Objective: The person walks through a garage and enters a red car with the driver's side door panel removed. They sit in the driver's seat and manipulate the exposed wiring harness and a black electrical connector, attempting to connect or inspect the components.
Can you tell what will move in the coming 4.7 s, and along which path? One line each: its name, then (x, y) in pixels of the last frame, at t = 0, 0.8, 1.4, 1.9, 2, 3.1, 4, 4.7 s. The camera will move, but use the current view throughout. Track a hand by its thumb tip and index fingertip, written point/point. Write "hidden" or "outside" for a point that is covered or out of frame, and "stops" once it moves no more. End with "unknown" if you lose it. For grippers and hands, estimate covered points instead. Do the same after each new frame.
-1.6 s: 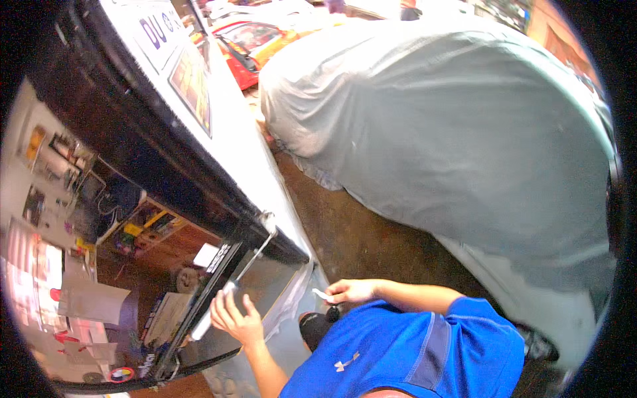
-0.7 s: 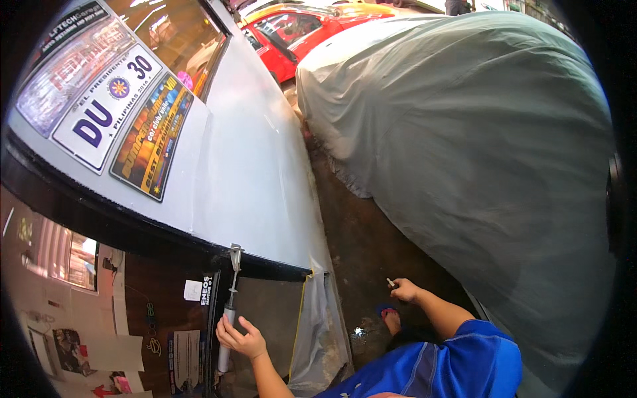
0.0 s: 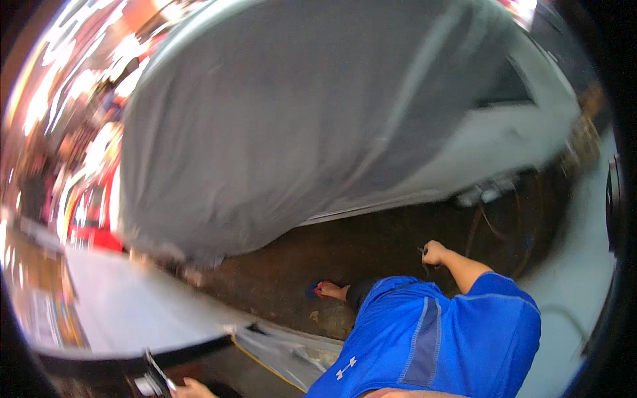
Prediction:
bunch of car keys: (424, 255) (524, 272) (577, 219) (595, 191) (598, 188) (592, 128) hidden (494, 20)
left hand: (182, 379)/(169, 384) (431, 235)/(424, 231) (478, 231)/(468, 236) (561, 191)/(553, 195) (575, 187)/(569, 193) (590, 125)/(590, 128) (561, 49)/(560, 45) (515, 2)/outside
right hand: (425, 261)/(426, 258) (521, 269)/(522, 275) (583, 221)/(578, 212) (601, 198)/(596, 189) (602, 193)/(598, 187) (593, 129)/(591, 127) (550, 71)/(547, 70) (493, 19)/(492, 20)

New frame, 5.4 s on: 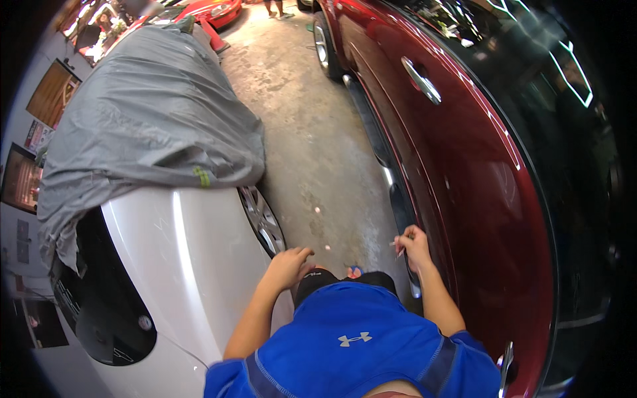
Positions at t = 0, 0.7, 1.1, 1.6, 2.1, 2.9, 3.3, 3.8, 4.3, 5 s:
bunch of car keys: (400, 247) (344, 72) hidden hidden hidden (262, 12) hidden hidden hidden outside
left hand: (313, 267)/(310, 256) (241, 110)/(238, 109) (235, 118)/(235, 119) (222, 50)/(222, 52) (217, 58)/(216, 61) (223, 44)/(223, 46) (219, 22)/(218, 25) (222, 15)/(221, 17) (220, 4)/(221, 6) (226, 3)/(221, 6)
right hand: (397, 239)/(404, 238) (341, 74)/(346, 60) (361, 27)/(370, 12) (343, 50)/(362, 41) (278, 49)/(279, 52) (260, 12)/(262, 13) (251, 4)/(251, 5) outside/(244, 0) (259, 0)/(261, 1) outside

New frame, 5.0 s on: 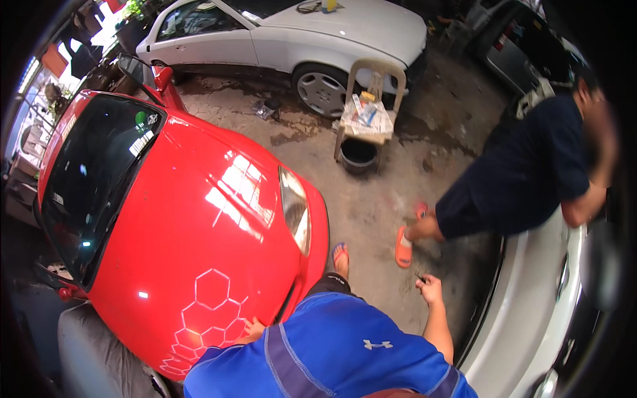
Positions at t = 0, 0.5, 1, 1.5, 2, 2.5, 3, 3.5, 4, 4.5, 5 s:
bunch of car keys: (420, 283) hidden hidden hidden (182, 62) (163, 64) (134, 91) (127, 118) (127, 123) (134, 131) (126, 152)
red car door without inner panel: (159, 85) (159, 85) (159, 85) (159, 85) (145, 83) (142, 82) (109, 93) (116, 91) (127, 93) (136, 98) (145, 108)
left hand: (263, 318)/(244, 311) (241, 188)/(213, 199) (245, 199)/(229, 216) (172, 80)/(168, 83) (128, 84)/(123, 84) (112, 84)/(108, 92) (105, 87)/(102, 92) (114, 83)/(115, 82) (131, 63)/(133, 63) (134, 60)/(138, 57) (143, 61)/(147, 60)
right hand: (417, 282)/(421, 276) (408, 203)/(411, 211) (338, 92)/(338, 98) (277, 82)/(279, 83) (181, 61)/(183, 62) (162, 65)/(162, 65) (134, 90)/(136, 92) (126, 117)/(129, 117) (127, 122)/(129, 124) (133, 131)/(135, 133) (127, 151)/(126, 153)

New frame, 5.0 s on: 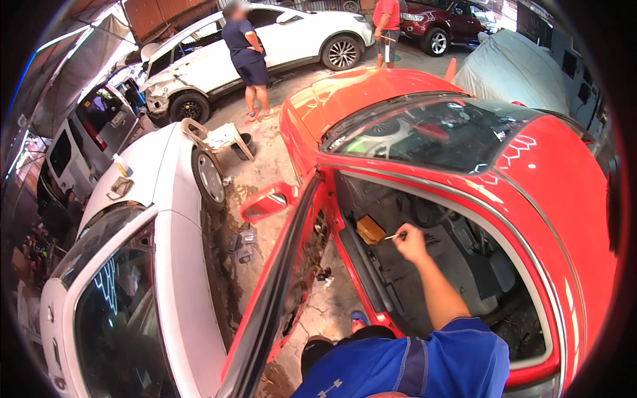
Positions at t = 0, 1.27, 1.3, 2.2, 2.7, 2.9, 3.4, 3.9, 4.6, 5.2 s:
bunch of car keys: (398, 236) hidden hidden (452, 144) (449, 141) (458, 147) (469, 194) (458, 199) (467, 187) (468, 187)
red car door without inner panel: (289, 279) (268, 311) (269, 310) (319, 267) stops
left hand: outside/(163, 394) outside outside (425, 197)/(415, 193) (408, 196)/(404, 203) (402, 196)/(400, 208) (403, 201)/(401, 208) (401, 197)/(397, 203) (400, 191)/(391, 198) (394, 177)/(382, 185)
right hand: (395, 237)/(397, 236) (399, 158)/(403, 152) (403, 158)/(406, 152) (448, 148)/(452, 148) (445, 143)/(444, 146) (454, 150)/(452, 154) (467, 196)/(467, 195) (460, 201)/(459, 197) (467, 190)/(464, 189) (469, 191)/(464, 187)

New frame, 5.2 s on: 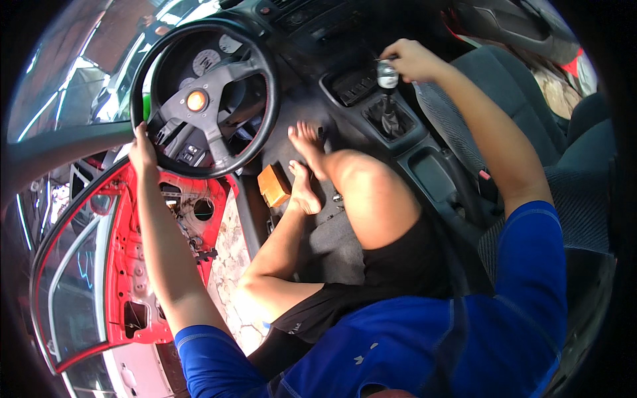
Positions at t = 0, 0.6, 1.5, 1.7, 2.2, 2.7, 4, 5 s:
bunch of car keys: (388, 58) (371, 74) (386, 58) (376, 65) (349, 71) (287, 79) (279, 102) hidden
gear lever with silver knob: (387, 74) (372, 83) (388, 75) (379, 79) (379, 75) stops
left hand: (142, 121)/(150, 135) (160, 34)/(156, 53) (161, 32)/(160, 59) (141, 56)/(145, 83) (140, 56)/(149, 87) (135, 76)/(141, 96) (134, 149)/(156, 146) unknown
right hand: (392, 65)/(379, 63) (378, 78)/(363, 70) (390, 61)/(386, 58) (385, 69)/(375, 64) (355, 87)/(359, 89) (290, 84)/(297, 84) (272, 84)/(274, 80) (282, 85)/(284, 87)

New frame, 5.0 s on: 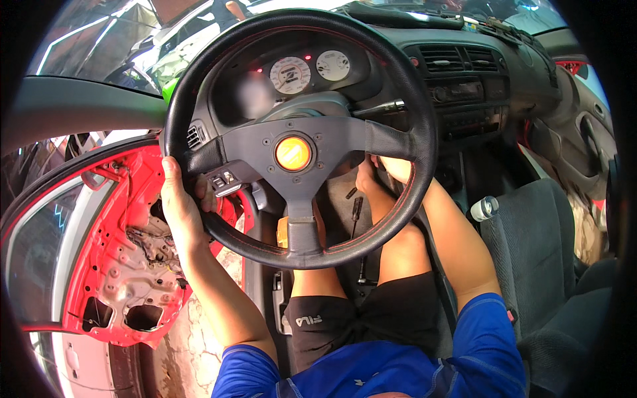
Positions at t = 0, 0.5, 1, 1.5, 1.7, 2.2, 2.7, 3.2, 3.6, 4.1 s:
right hand: (368, 148)/(368, 150) (362, 163)/(366, 147) (368, 150)/(370, 144) (376, 149)/(375, 144) (374, 152)/(376, 147) (376, 152)/(375, 144) (395, 161)/(395, 147) (429, 143)/(417, 133) (446, 128)/(417, 120) (448, 125)/(420, 118)

